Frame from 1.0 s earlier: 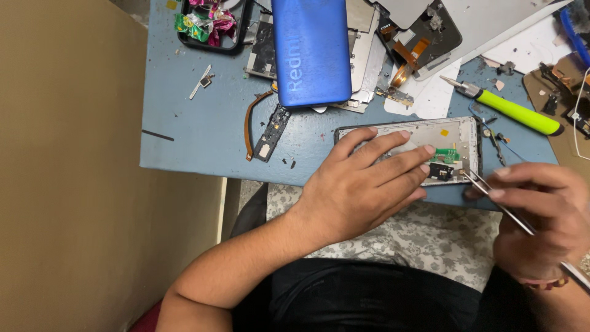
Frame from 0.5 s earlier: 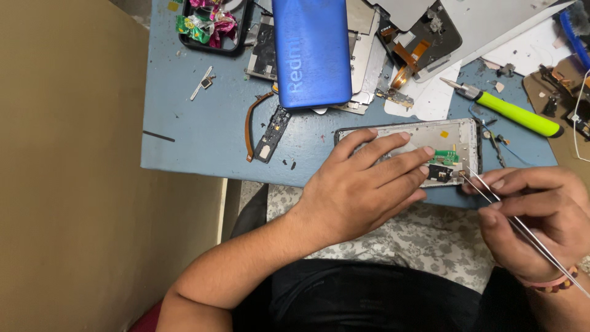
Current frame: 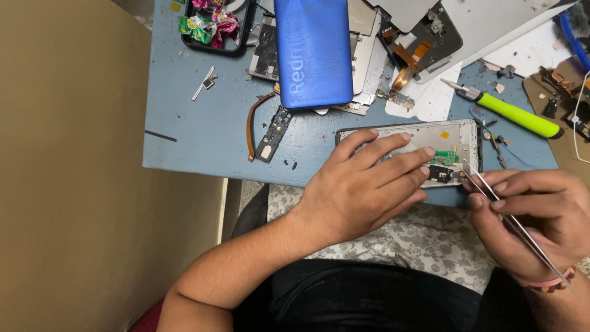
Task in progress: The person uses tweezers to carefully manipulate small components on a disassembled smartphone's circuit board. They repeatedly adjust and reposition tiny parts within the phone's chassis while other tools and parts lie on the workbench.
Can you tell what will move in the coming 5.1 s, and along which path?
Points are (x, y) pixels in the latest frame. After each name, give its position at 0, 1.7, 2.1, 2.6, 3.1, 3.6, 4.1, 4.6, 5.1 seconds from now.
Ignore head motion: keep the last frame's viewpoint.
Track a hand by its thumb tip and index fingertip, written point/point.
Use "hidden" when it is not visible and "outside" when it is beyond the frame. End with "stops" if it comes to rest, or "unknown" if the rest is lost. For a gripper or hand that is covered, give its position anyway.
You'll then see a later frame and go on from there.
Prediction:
right hand: (473, 196)/(508, 199) (468, 199)/(498, 201) (472, 197)/(506, 200) (475, 201)/(508, 204) (475, 204)/(504, 207) (471, 206)/(498, 204) (469, 206)/(494, 207) (464, 204)/(488, 205) (461, 204)/(485, 204)

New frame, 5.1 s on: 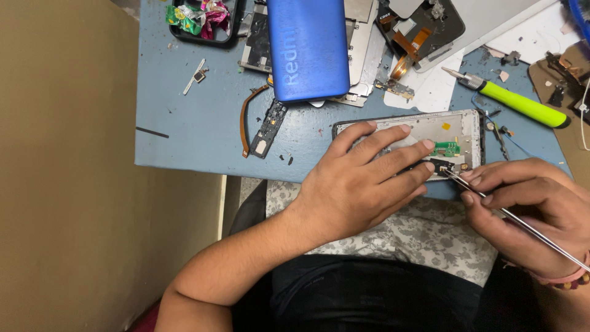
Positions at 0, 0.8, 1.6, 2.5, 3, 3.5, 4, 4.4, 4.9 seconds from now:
metal tweezers: (519, 220) (521, 222) (482, 234) (483, 230) (505, 229) (508, 230) (490, 230) (498, 226) (524, 218)
right hand: (465, 199)/(490, 200) (467, 201)/(492, 204) (447, 199)/(467, 211) (449, 190)/(466, 208) (457, 188)/(475, 199) (455, 196)/(483, 204) (447, 192)/(471, 209) (453, 187)/(476, 201) (465, 192)/(495, 205)

